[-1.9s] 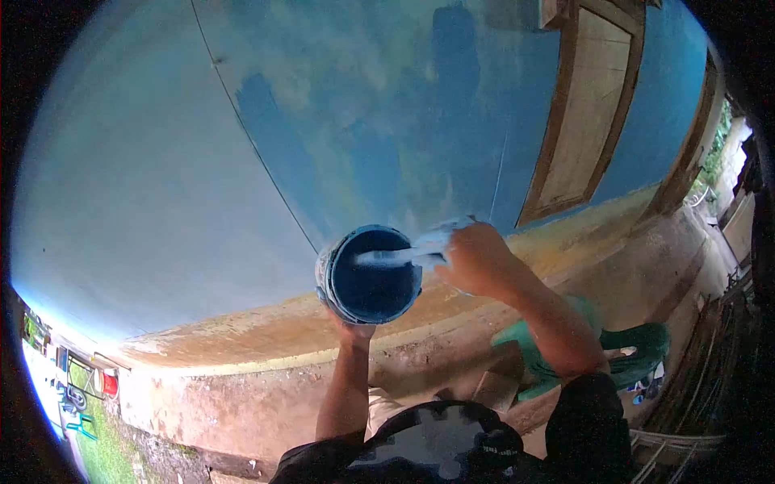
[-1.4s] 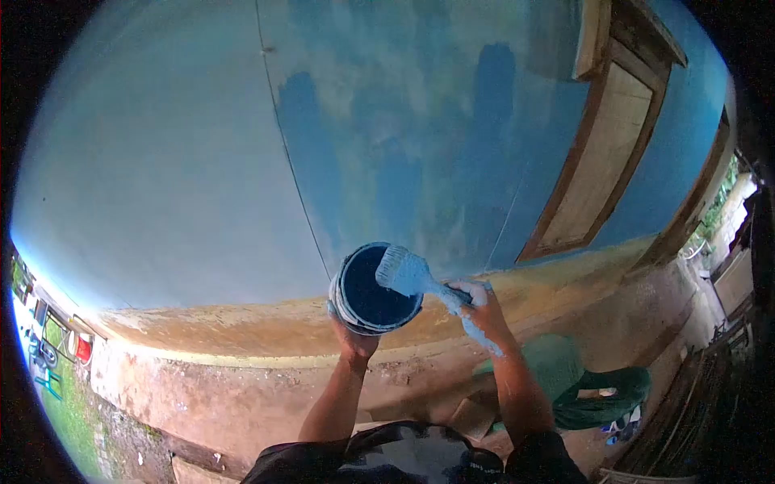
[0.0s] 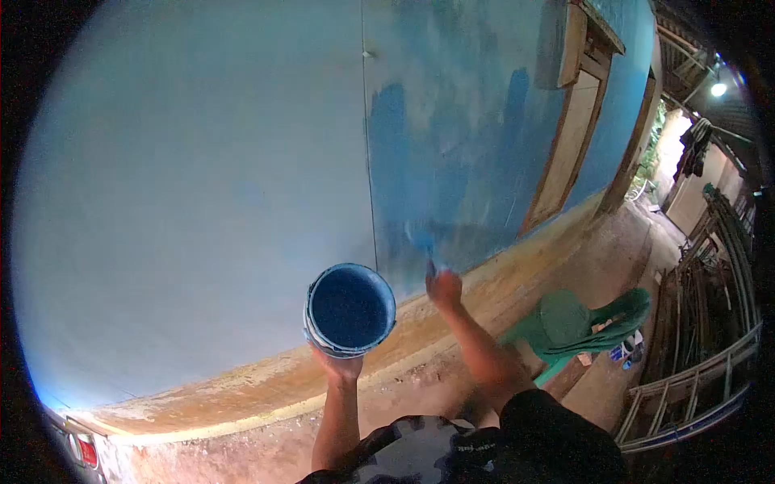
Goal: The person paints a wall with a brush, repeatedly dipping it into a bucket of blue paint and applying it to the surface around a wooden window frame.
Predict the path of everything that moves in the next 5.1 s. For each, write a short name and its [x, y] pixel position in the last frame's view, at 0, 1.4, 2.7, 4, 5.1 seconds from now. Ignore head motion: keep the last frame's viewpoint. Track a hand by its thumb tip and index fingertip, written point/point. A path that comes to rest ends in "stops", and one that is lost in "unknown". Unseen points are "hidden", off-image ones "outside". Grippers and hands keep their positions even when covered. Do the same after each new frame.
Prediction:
small paint bucket: [350, 310] [337, 332] [337, 345] [386, 312] [390, 316]
paint-covered paintbrush: [425, 246] [410, 284] [407, 301] [413, 306] [454, 301]
left hand: [316, 331]/[329, 308] [300, 349]/[318, 327] [312, 356]/[324, 340] [339, 321]/[365, 300] [347, 327]/[369, 306]
right hand: [427, 269]/[436, 264] [413, 297]/[418, 298] [407, 317]/[412, 316] [424, 316]/[425, 315] [470, 315]/[462, 316]

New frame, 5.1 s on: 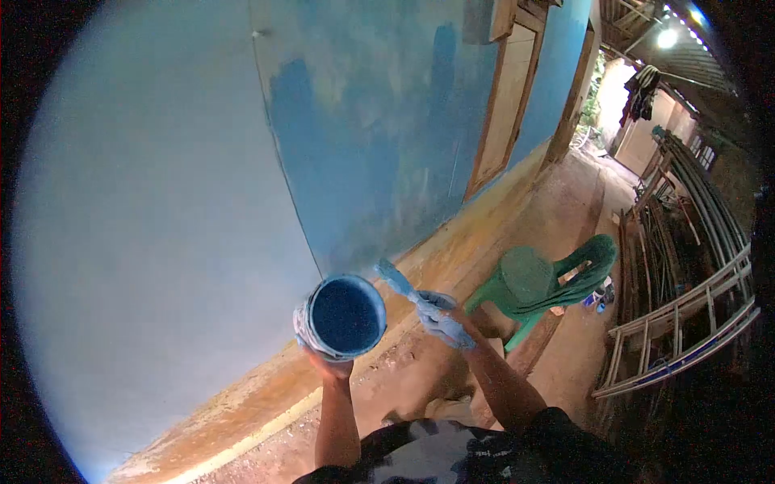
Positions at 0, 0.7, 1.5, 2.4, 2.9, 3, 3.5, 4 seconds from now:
small paint bucket: [341, 317] [326, 330] [311, 343] [307, 347] [309, 350] [308, 351] [303, 361] [306, 354]
paint-covered paintbrush: [406, 288] [405, 272] [383, 256] [353, 246] [355, 243] [353, 237] [354, 281] [367, 292]
left hand: [299, 339]/[317, 310] [285, 342]/[299, 316] [273, 366]/[287, 336] [270, 369]/[281, 344] [272, 371]/[285, 345] unknown
right hand: [427, 300]/[419, 303] [405, 277]/[409, 281] [389, 267]/[399, 265] [360, 266]/[371, 258] [361, 261]/[372, 260] [361, 263]/[370, 259] [358, 294]/[365, 297] [377, 301]/[388, 299]

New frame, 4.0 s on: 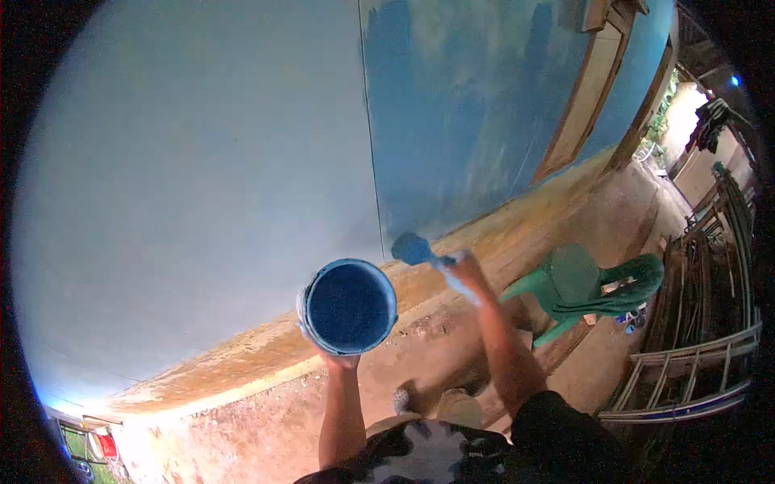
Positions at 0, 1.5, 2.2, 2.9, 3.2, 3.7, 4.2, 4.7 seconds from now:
small paint bucket: [348, 307] [422, 247] [470, 179] [457, 196] [444, 203] [449, 224] [415, 246] [457, 168]
paint-covered paintbrush: [424, 254] [468, 252] [559, 102] [537, 84] [525, 56] [515, 64] [493, 147] [509, 105]
left hand: [310, 324]/[326, 301] [372, 258]/[398, 236] [434, 204]/[456, 182] [432, 227]/[433, 193] [421, 238]/[421, 205] [431, 263]/[426, 223] [398, 285]/[398, 249] [436, 204]/[441, 170]
right hand: [433, 265]/[444, 267] [517, 255]/[512, 243] [590, 140]/[582, 115] [550, 106]/[549, 109] [530, 86]/[529, 86] [530, 104]/[527, 102] [504, 166]/[506, 169] [525, 113]/[523, 110]

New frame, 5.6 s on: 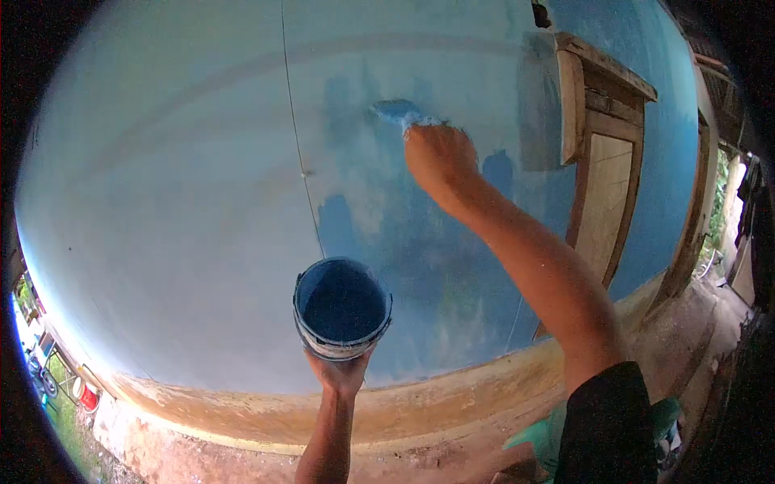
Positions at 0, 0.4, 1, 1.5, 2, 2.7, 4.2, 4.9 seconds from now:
small paint bucket: [343, 309] [322, 306] [309, 298] [309, 301] [316, 302] [393, 320] [486, 288] [482, 250]
paint-covered paintbrush: [404, 117] [389, 253] [381, 262] [357, 234] [366, 200] [380, 310] [524, 263] [544, 181]
left hand: [308, 334]/[333, 311] [282, 330]/[311, 309] [271, 321]/[301, 303] [274, 316]/[299, 299] [276, 316]/[302, 301] [351, 324]/[373, 313] [449, 300]/[466, 286] [444, 264]/[468, 254]
right hand: [417, 157]/[418, 159] [397, 270]/[400, 269] [387, 282]/[389, 278] [365, 271]/[370, 268] [376, 229]/[381, 224] [423, 328]/[419, 317] [557, 281]/[553, 274] [557, 203]/[560, 204]

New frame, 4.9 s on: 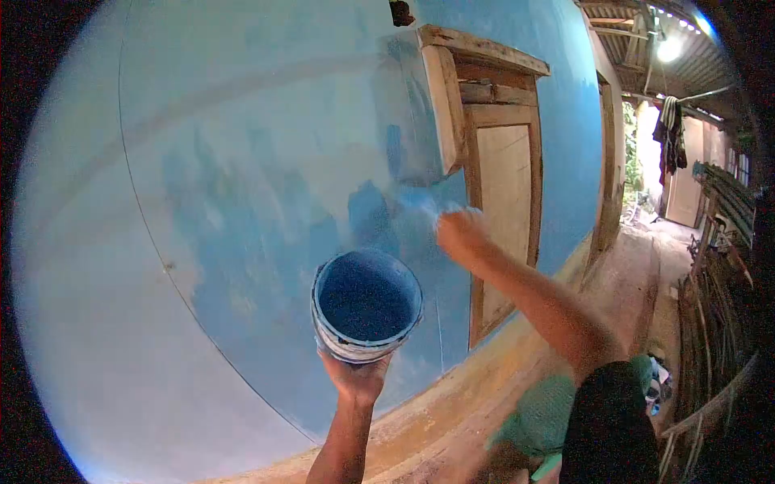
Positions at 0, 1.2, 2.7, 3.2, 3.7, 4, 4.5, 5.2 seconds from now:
small paint bucket: [366, 306] [362, 320] [328, 310] [319, 317] [319, 313] [312, 318] [316, 316] [319, 324]
paint-covered paintbrush: [424, 204] [438, 278] [377, 219] [352, 113] [321, 99] [342, 173] [338, 110] [357, 118]
left hand: [324, 335]/[352, 312] [320, 337]/[352, 323] [291, 352]/[320, 319] [283, 361]/[310, 327] [283, 353]/[309, 321] [278, 358]/[299, 323] [285, 349]/[306, 321] [289, 359]/[306, 333]
right hand: [443, 225]/[448, 225] [456, 287]/[461, 286] [401, 229]/[404, 226] [362, 150]/[368, 150] [343, 107]/[349, 105] [361, 207]/[361, 203] [358, 139]/[361, 137] [379, 133]/[381, 131]

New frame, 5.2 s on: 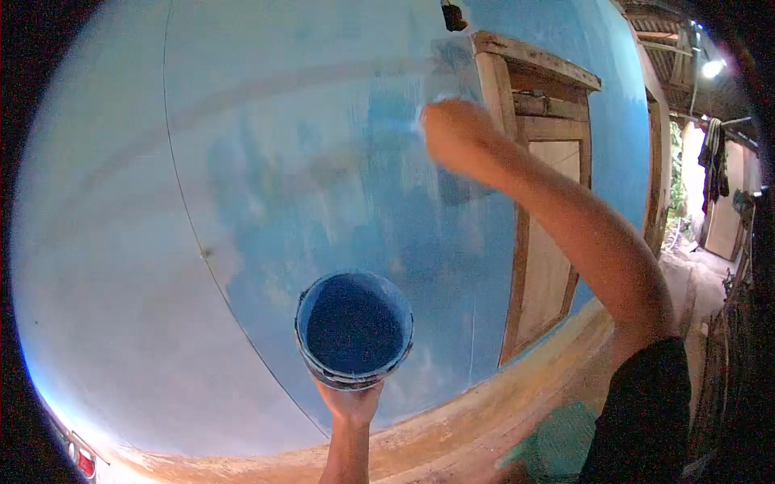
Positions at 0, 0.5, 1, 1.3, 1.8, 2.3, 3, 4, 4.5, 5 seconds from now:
small paint bucket: [355, 329] [385, 302] [429, 311] [464, 326] [489, 347] [482, 353] [481, 346] [464, 289] [424, 247] [426, 248]
paint-covered paintbrush: [412, 126] [442, 127] [478, 212] [533, 301] [529, 342] [517, 344] [533, 317] [548, 196] [463, 88] [454, 83]
left hand: [320, 360]/[340, 336] [333, 337]/[371, 309] [383, 341]/[407, 313] [427, 348]/[448, 326] [441, 352]/[467, 331] [430, 362]/[457, 339] [430, 367]/[456, 341] [420, 330]/[447, 302] [375, 288]/[409, 262] [377, 288]/[412, 266]
right hand: [433, 143]/[436, 141] [470, 143]/[473, 139] [506, 221]/[502, 219] [576, 297]/[564, 290] [547, 347]/[549, 345] [535, 350]/[531, 344] [556, 324]/[552, 316] [581, 222]/[568, 197] [477, 114]/[479, 114] [469, 106]/[470, 107]

